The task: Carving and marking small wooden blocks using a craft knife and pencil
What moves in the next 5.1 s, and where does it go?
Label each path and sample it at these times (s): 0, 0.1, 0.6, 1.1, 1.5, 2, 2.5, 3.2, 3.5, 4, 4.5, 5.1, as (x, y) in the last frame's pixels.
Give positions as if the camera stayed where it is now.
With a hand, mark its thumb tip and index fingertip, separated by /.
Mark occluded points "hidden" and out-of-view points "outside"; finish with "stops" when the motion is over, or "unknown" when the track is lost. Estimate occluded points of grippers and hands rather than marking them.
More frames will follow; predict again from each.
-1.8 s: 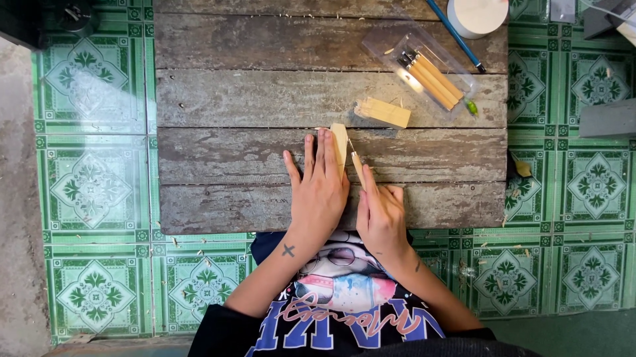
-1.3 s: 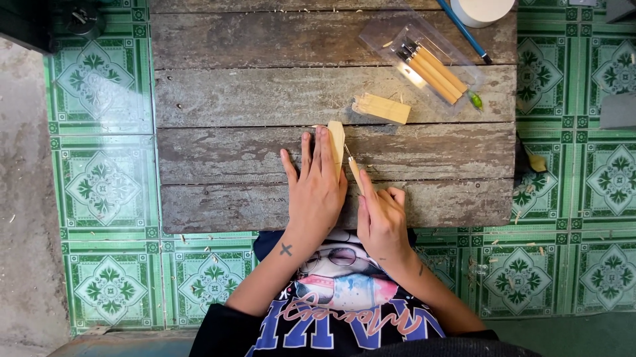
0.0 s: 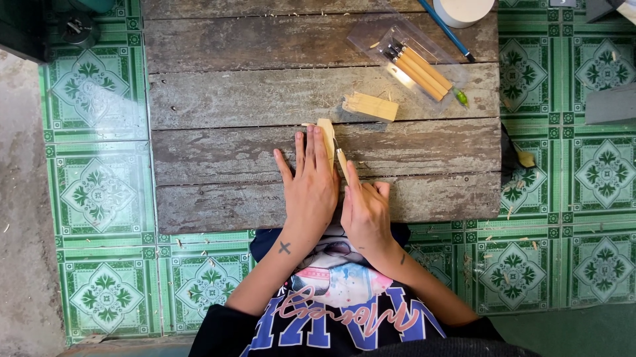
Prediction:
wooden-handled carving knife: (343, 162) (343, 161) (341, 151) (360, 157) (360, 158) (354, 165) (364, 161) (332, 157) stops
left hand: (330, 171)/(318, 130) (330, 169)/(317, 130) (328, 168)/(317, 129) (335, 170)/(320, 130) (331, 171)/(322, 137) (340, 174)/(308, 143) (337, 187)/(337, 161) (336, 178)/(343, 168) (333, 181)/(342, 167) (331, 187)/(343, 165) (329, 188)/(345, 158) (332, 190)/(347, 161)
right hand: (348, 188)/(350, 162) (347, 186)/(349, 161) (347, 179)/(347, 154) (367, 180)/(365, 153) (373, 182)/(367, 157) (367, 185)/(357, 162) (377, 180)/(368, 156) (348, 179)/(333, 155) (347, 180)/(332, 156) (350, 186)/(333, 158) (348, 196)/(332, 161) (347, 187)/(331, 154)

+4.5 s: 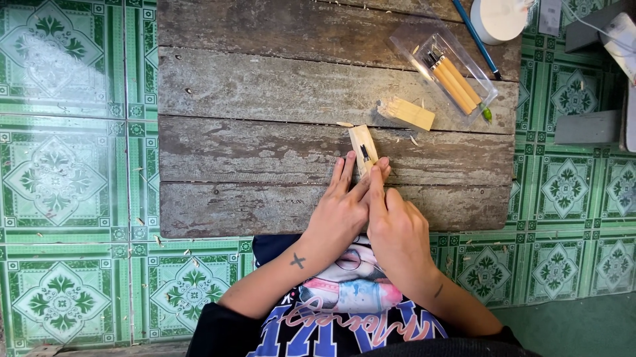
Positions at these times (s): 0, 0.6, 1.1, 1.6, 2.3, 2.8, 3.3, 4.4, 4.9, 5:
wooden-handled carving knife: (370, 165) (369, 161) (383, 162) (379, 163) (374, 162) (367, 140) (372, 159) stops
left hand: (364, 196)/(389, 166) (364, 197)/(386, 169) (367, 195)/(388, 170) (369, 194)/(384, 174) (368, 195)/(385, 176) (364, 197)/(377, 179) (369, 196)/(380, 181) (368, 197)/(379, 183) (371, 199)/(371, 193) (370, 200)/(370, 196)
right hand: (385, 206)/(374, 168) (383, 196)/(371, 160) (398, 191)/(389, 161) (396, 190)/(381, 164) (387, 194)/(375, 161) (375, 177)/(367, 146) (388, 187)/(374, 158) (398, 194)/(372, 163) (390, 194)/(371, 158) (388, 195)/(370, 159)

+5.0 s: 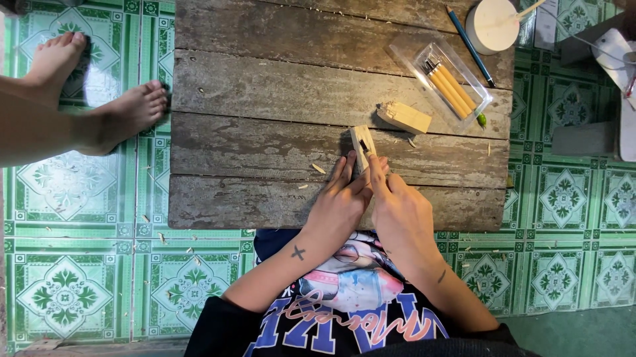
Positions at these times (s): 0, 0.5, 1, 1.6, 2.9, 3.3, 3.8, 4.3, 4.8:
wooden-handled carving knife: (370, 157) (367, 154) (379, 150) (370, 147) (364, 133) (372, 151) (364, 152) (368, 147) (370, 146)
left hand: (370, 194)/(370, 190) (367, 196)/(373, 184) (365, 192)/(381, 172) (367, 190)/(377, 178) (366, 192)/(370, 183) (366, 193)/(379, 172) (361, 193)/(367, 184) (366, 192)/(375, 181) (366, 190)/(377, 174)
right hand: (387, 191)/(370, 156) (380, 186)/(369, 155) (389, 172)/(379, 145) (385, 171)/(372, 143) (376, 164)/(368, 134) (387, 174)/(374, 148) (373, 178)/(363, 154) (385, 177)/(374, 147) (390, 175)/(373, 144)

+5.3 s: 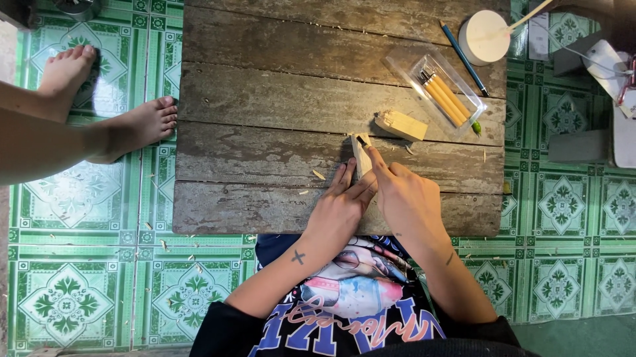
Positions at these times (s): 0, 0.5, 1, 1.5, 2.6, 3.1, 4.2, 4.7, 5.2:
wooden-handled carving knife: (367, 150) (366, 149) (390, 120) (416, 158) (400, 111) (404, 104) (502, 169) (525, 165) (515, 90)
smooth tapered wooden block: (362, 159) (359, 159) (364, 157) (371, 161) (410, 190) (410, 190) (410, 190) (399, 186) (345, 149)
small green object: (476, 127) (476, 127) (476, 127) (476, 127) (476, 127) (476, 127) (476, 127) (476, 127) (497, 106)
left hand: (364, 196)/(377, 184) (364, 198)/(371, 188) (365, 200)/(382, 173) (369, 205)/(399, 178) (382, 175)/(369, 130) (259, 174)/(221, 146) (342, 196)/(342, 183) (418, 222)/(420, 179) (367, 182)/(367, 126)
right hand: (386, 176)/(371, 149) (381, 175)/(369, 148) (400, 149)/(395, 119) (424, 178)/(414, 171) (400, 137)/(421, 123) (402, 123)/(425, 112) (491, 176)/(494, 168) (505, 163)/(512, 161) (505, 113)/(514, 115)

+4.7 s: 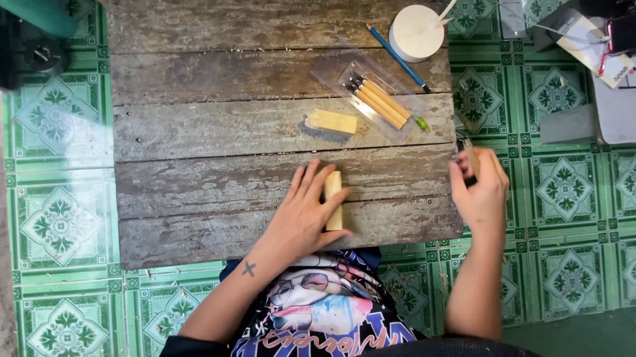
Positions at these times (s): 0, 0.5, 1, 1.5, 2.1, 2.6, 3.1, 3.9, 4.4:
wooden-handled carving knife: (472, 162) (445, 86) (401, 35) (331, 81) (330, 110) (332, 102) (360, 68) (387, 47) (339, 72)
smooth tapered wooden block: (334, 200) (265, 172) (278, 128) (276, 127) (268, 120) (267, 110) (270, 121) stops
wooden block with rough carved end: (332, 121) (332, 121) (332, 121) (332, 121) (332, 121) (332, 121) (332, 121) (364, 86) (374, 85)
small green object: (421, 123) (435, 103) (393, 72) (388, 78) (380, 88) hidden hidden hidden hidden
left hand: (352, 237)/(349, 192) (290, 203)/(276, 149) (291, 164)/(291, 104) (281, 152)/(264, 101) (255, 131)/(262, 108) (250, 116)/(257, 100) (265, 136)/(266, 112) (267, 135)/(269, 112) (269, 135)/(271, 110)
right hand: (453, 162)/(458, 159) (440, 111)/(448, 112) (390, 55)/(415, 64) (336, 87)/(330, 59) (337, 102)/(327, 106) (341, 92)/(336, 101) (341, 95)/(340, 97) (355, 100)/(376, 91) (332, 110)/(322, 100)

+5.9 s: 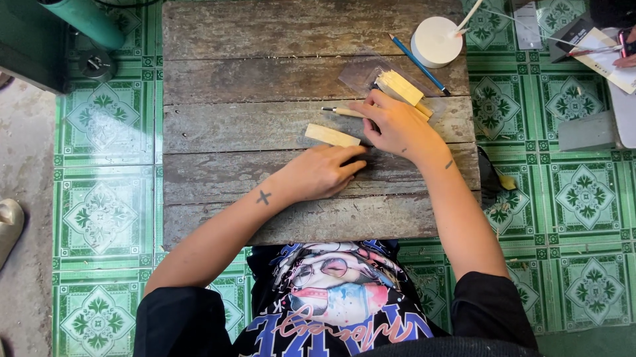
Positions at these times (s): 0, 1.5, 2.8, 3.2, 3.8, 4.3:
wooden-handled carving knife: (352, 113) (367, 113) (366, 117) (367, 115) (366, 129) (364, 136)
left hand: (350, 173)/(365, 163) (345, 185)/(370, 155) stops
right hand: (367, 121)/(352, 106) (364, 115)/(363, 113) (353, 117)/(346, 123) (352, 118)/(346, 119) (346, 131)/(341, 128) (346, 136)/(337, 135)

